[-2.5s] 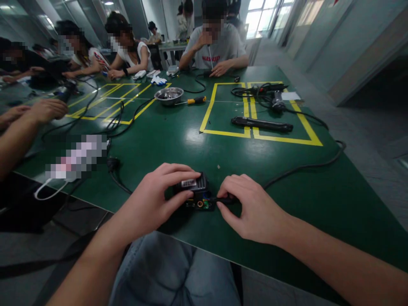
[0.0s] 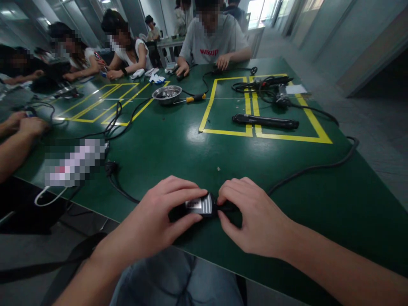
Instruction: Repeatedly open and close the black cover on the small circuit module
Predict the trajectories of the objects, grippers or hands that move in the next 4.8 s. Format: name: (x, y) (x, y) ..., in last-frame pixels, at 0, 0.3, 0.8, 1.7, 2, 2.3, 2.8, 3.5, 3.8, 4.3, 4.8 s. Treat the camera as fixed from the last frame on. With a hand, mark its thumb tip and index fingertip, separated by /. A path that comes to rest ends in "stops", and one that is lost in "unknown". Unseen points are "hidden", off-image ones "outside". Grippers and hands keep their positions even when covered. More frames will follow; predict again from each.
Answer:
black plastic cover with white label: (197, 204) (199, 207) (193, 181) (193, 181) (192, 187) (200, 207) (195, 202) (196, 177) (196, 177) (199, 179) (198, 202)
small circuit module in black case with power cord: (200, 213) (201, 215) (197, 208) (199, 207) (198, 209) (202, 215) (200, 213) (196, 205) (196, 205) (198, 205) (200, 209)
left hand: (197, 208)/(208, 193) (198, 213)/(209, 201) (184, 199)/(188, 195) (188, 194)/(194, 192) (192, 195)/(202, 179) (197, 215)/(211, 201) (194, 207)/(201, 196) (183, 213)/(190, 201) (176, 203)/(180, 207) (197, 184)/(205, 173) (196, 209)/(210, 201)
right hand: (222, 211)/(222, 212) (221, 210)/(222, 212) (213, 213)/(206, 203) (222, 206)/(222, 213) (222, 211)/(220, 209) (223, 209)/(223, 211) (221, 209)/(223, 211) (212, 212)/(206, 202) (220, 206)/(217, 206) (222, 206)/(221, 205) (221, 210)/(216, 200)

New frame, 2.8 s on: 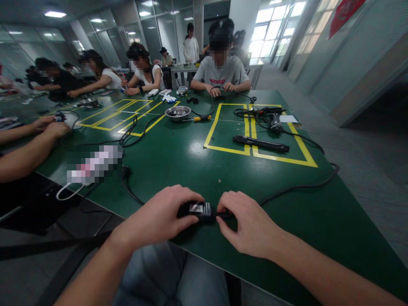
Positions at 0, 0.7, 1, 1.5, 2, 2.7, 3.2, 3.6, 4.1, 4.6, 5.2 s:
black plastic cover with white label: (198, 208) (199, 186) (199, 186) (202, 188) (200, 208) (199, 186) (199, 186) (201, 186) (202, 209) (199, 188) (198, 187)
small circuit module in black case with power cord: (201, 219) (198, 212) (198, 211) (200, 211) (202, 215) (201, 211) (201, 211) (202, 212) (203, 217) (203, 213) (200, 212)
left hand: (196, 213)/(203, 203) (186, 217)/(192, 208) (180, 208)/(184, 212) (199, 193)/(207, 184) (198, 215)/(211, 208) (191, 213)/(196, 203) (182, 209)/(186, 213) (201, 190)/(207, 182) (202, 219)/(214, 207) (194, 195)/(200, 189) (183, 212)/(188, 210)
right hand: (221, 217)/(222, 219) (212, 220)/(207, 210) (219, 214)/(217, 214) (222, 215)/(221, 213) (220, 218)/(216, 208) (214, 218)/(210, 208) (221, 212)/(221, 215) (227, 218)/(226, 215) (226, 216)/(225, 216) (218, 219)/(213, 210) (217, 217)/(211, 209)

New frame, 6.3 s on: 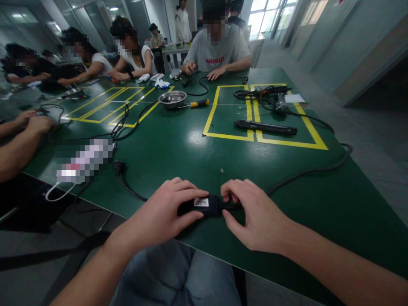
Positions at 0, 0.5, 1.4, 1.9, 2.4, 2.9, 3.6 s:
black plastic cover with white label: (202, 204) (202, 180) (202, 179) (201, 205) (200, 202) (203, 204) (207, 204)
left hand: (202, 208)/(209, 195) (191, 197)/(194, 193) (194, 187)/(201, 181) (195, 211)/(206, 197) (194, 210)/(203, 196) (199, 212)/(207, 197) (201, 213)/(213, 197)
right hand: (228, 211)/(224, 205) (218, 211)/(213, 202) (225, 202)/(225, 208) (223, 204)/(223, 207) (223, 204)/(224, 208) (224, 201)/(225, 207) (225, 196)/(229, 207)

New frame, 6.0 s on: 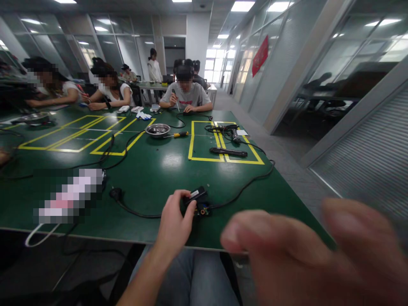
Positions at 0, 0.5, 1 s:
small circuit module in black case with power cord: (200, 210) (200, 213) (199, 218)
left hand: (190, 202)/(192, 197) (188, 205)/(191, 204) (183, 222)/(193, 215)

